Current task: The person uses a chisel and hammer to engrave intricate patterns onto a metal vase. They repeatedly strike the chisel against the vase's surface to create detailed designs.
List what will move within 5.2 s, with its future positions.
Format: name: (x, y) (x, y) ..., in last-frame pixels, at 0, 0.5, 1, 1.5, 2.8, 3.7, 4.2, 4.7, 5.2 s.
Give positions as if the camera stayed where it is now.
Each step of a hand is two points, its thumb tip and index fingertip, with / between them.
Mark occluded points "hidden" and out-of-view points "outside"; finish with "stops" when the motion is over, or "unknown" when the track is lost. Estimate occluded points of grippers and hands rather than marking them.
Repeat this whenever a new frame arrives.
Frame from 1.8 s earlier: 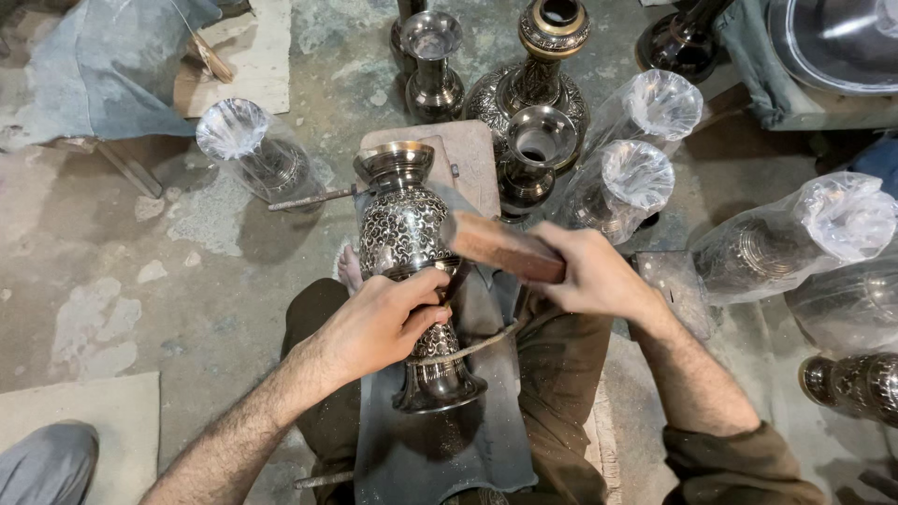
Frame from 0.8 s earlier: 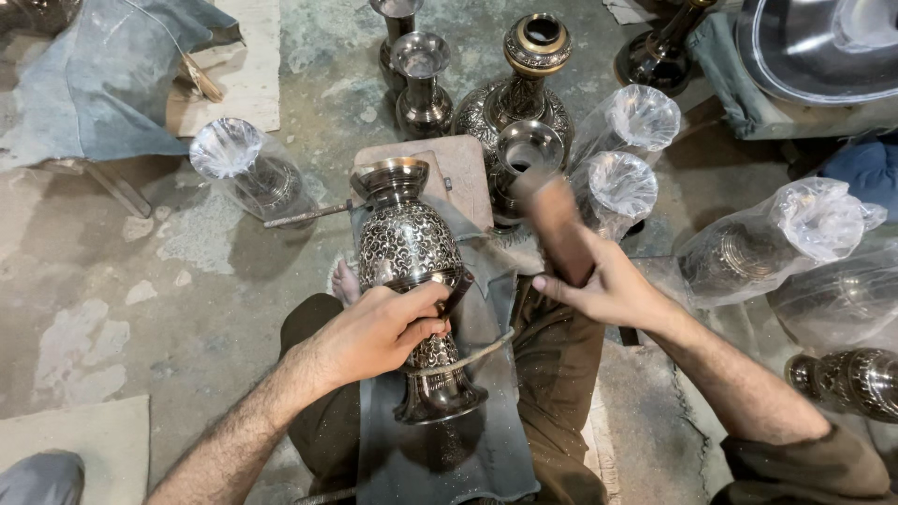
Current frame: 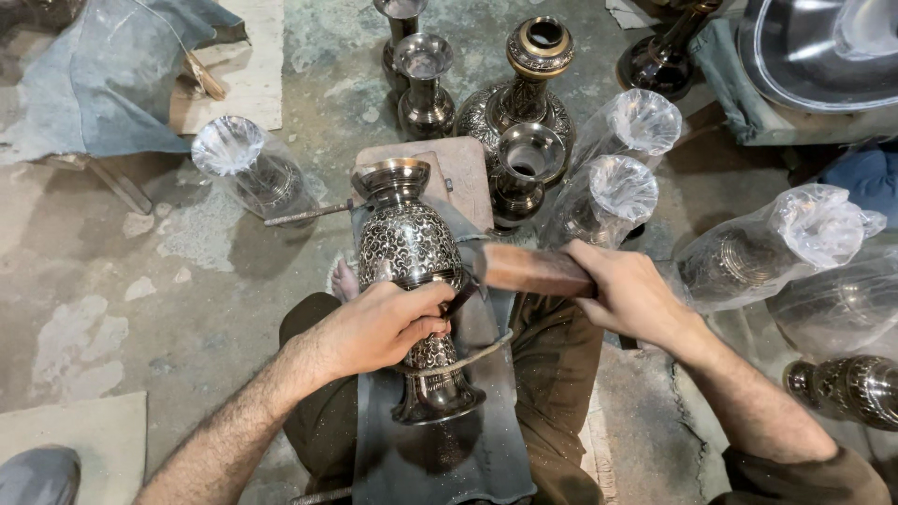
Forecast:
engraved dark metal vase: (415, 276) (415, 276) (415, 276) (415, 276) (417, 278) (425, 328) (418, 333) stops
thin dark metal chisel: (462, 297) (463, 294) (320, 307) (379, 289) (359, 182) (345, 256) (489, 312) (504, 320) (502, 320)
flat wooden mallet stick: (543, 272) (560, 251) (589, 332) (557, 312) (486, 215) (525, 244) (567, 344) (517, 349) (583, 349)
gray-green cord loop: (459, 363) (459, 363) (459, 363) (459, 363) (413, 203) (423, 232) stops
left hand: (445, 326)/(457, 298) (444, 325)/(455, 296) (336, 329)/(336, 305) (388, 311)/(386, 290) (361, 196)/(371, 189) (351, 271)/(350, 254) (482, 329)/(501, 298) (466, 329)/(502, 316) (466, 331)/(497, 315)
right hand: (579, 297)/(570, 263) (541, 287)/(543, 246) (552, 331)/(562, 323) (524, 324)/(534, 298) (461, 259)/(466, 209) (493, 277)/(504, 238) (525, 361)/(535, 355) (506, 370)/(524, 349) (527, 352)/(540, 350)

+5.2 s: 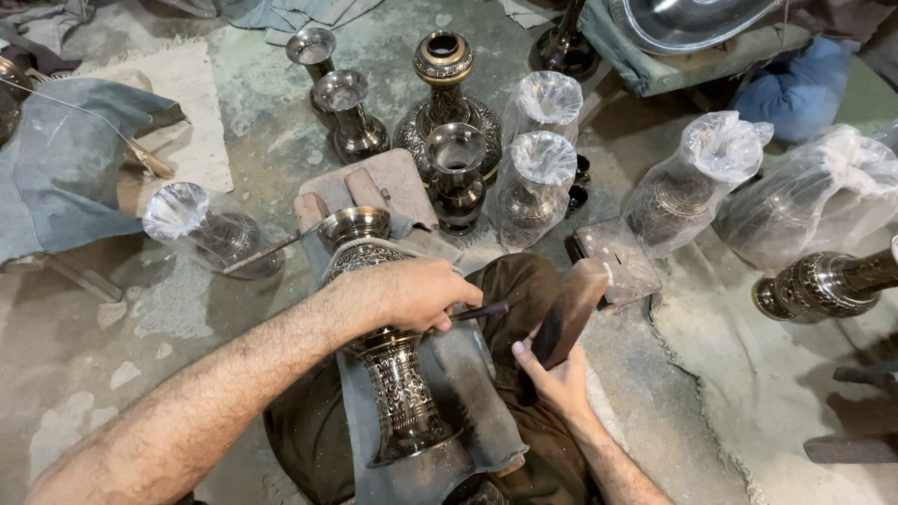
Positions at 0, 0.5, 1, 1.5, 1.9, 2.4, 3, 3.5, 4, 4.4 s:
flat wooden mallet stick: (564, 323) (553, 318) (540, 320) (566, 317) (570, 318) (537, 325) (571, 312) (545, 326) (604, 309) (607, 303)
right hand: (513, 341)/(525, 336) (525, 346)/(538, 323) (527, 350)/(536, 324) (535, 341)/(547, 320) (539, 341)/(553, 328) (526, 354)/(542, 328) (542, 338)/(555, 318) (555, 349)/(556, 321) (553, 327)/(562, 322) (557, 320)/(566, 304)

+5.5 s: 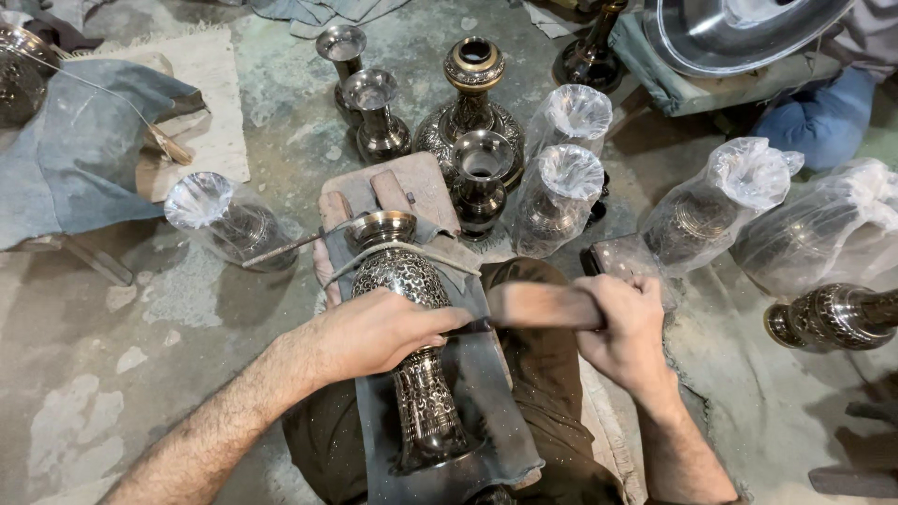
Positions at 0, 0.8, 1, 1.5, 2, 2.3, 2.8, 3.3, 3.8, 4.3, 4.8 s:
thin dark metal chisel: (470, 327) (463, 325) (455, 326) (454, 323) (443, 325) (441, 314) (452, 310) (455, 308) (449, 309) (445, 309) (440, 313)
flat wooden mallet stick: (554, 307) (564, 300) (577, 309) (569, 287) (564, 292) (643, 234) (519, 284) (632, 233) (552, 271) (563, 259) (578, 243)
left hand: (441, 346)/(464, 319) (438, 348)/(457, 317) (434, 345)/(454, 315) (433, 343)/(452, 314) (430, 343)/(443, 312) (427, 332)/(440, 304) (442, 333)/(448, 296) (442, 331)/(454, 295) (443, 329)/(453, 296) (435, 331)/(447, 300) (429, 329)/(439, 302)
right hand: (584, 316)/(578, 292) (596, 306)/(580, 274) (576, 310)/(578, 278) (590, 292)/(579, 255) (585, 286)/(567, 256) (575, 283)/(583, 250) (554, 310)/(542, 277) (570, 271)/(578, 260) (597, 262)/(583, 239) (602, 265)/(577, 230) (567, 266)/(549, 227)

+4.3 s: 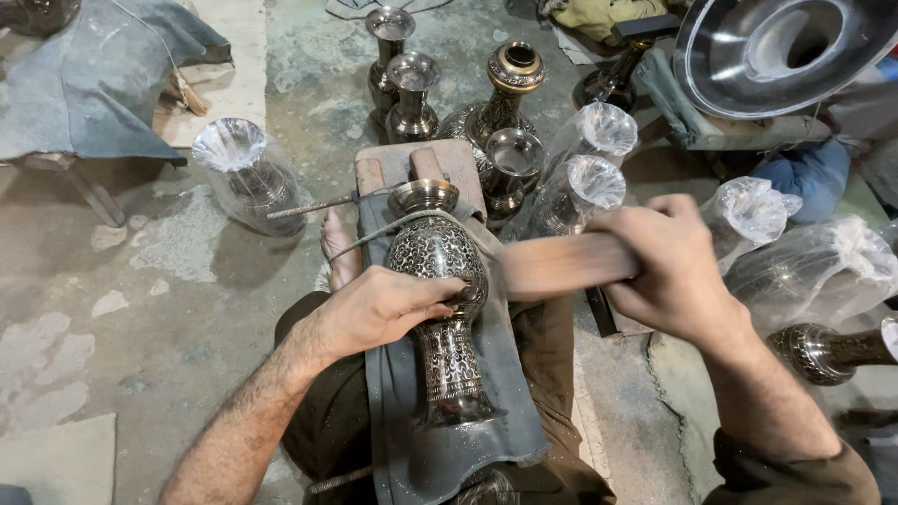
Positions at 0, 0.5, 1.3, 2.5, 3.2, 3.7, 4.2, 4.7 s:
thin dark metal chisel: (457, 295) (449, 299) hidden hidden hidden hidden hidden (365, 384)
flat wooden mallet stick: (578, 262) (600, 247) (552, 266) (449, 269) (474, 243) (452, 258) (442, 260) (534, 413)
left hand: (445, 315)/(460, 286) (437, 313)/(449, 288) (434, 325)/(440, 312) (414, 308)/(435, 274) (418, 325)/(430, 285) (419, 339)/(432, 300) (338, 315)/(354, 289) (386, 393)/(370, 374)
right hand: (613, 274)/(598, 236) (585, 268)/(576, 227) (577, 256)/(560, 226) (492, 254)/(476, 234) (453, 259)/(456, 235) (442, 261)/(439, 236) (459, 250)/(443, 226) (512, 453)/(513, 406)

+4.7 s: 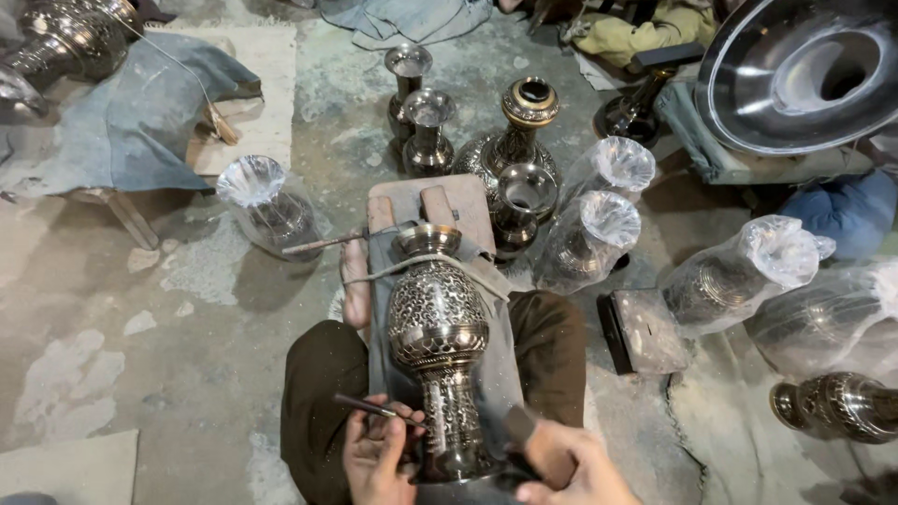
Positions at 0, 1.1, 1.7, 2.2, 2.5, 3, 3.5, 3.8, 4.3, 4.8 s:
engraved dark metal vase: (441, 346) (430, 299) stops
thin dark metal chisel: (376, 408) (347, 360) (417, 271) (492, 290) (494, 298) (488, 297) (489, 299) (489, 295) stops
flat wooden mallet stick: (546, 449) (499, 366) (553, 344) (503, 318) (574, 303) (580, 313) (560, 312) (577, 306) (572, 305) (606, 295)
left hand: (395, 419)/(381, 398) (372, 366)/(358, 351) (426, 294)/(429, 266) (462, 312)/(483, 285) (463, 317)/(486, 293) (460, 318)/(482, 293) (461, 318)/(486, 294) (458, 319)/(478, 290) (459, 314)/(481, 287) (454, 313)/(475, 288)
right hand: (521, 490)/(525, 439) (490, 407)/(498, 379) (525, 362)/(533, 360) (500, 348)/(514, 322) (521, 327)/(529, 332) (535, 330)/(547, 323) (544, 335)/(556, 323) (552, 328)/(567, 313) (551, 329)/(562, 317) (560, 318)/(575, 309)

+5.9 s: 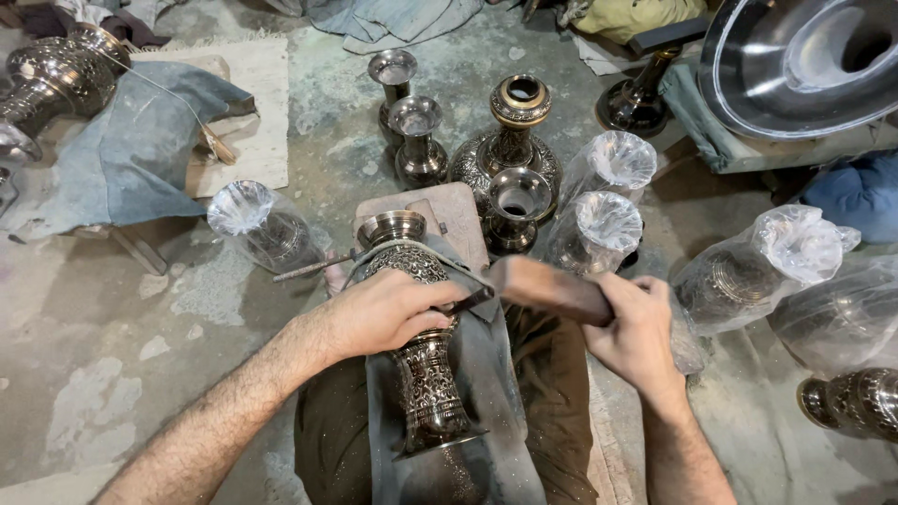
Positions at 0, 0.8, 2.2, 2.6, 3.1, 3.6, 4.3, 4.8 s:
thin dark metal chisel: (473, 299) (464, 308) (460, 313) (452, 308) (447, 314) (448, 313) (446, 312) (428, 327)
flat wooden mallet stick: (561, 292) (553, 290) (592, 257) (604, 239) (558, 265) (584, 255) (554, 239) (541, 252)
left hand: (447, 325)/(464, 300) (444, 330)/(460, 303) (440, 337)/(455, 306) (440, 334)/(454, 298) (439, 335)/(451, 300) (437, 333)/(442, 299) (437, 333)/(440, 298) (440, 333)/(438, 308)
right hand: (587, 310)/(585, 285) (592, 306)/(584, 277) (589, 279)/(592, 237) (566, 275)/(574, 254) (585, 250)/(578, 229) (580, 261)/(564, 222) (580, 238)/(556, 208) (576, 238)/(547, 214)

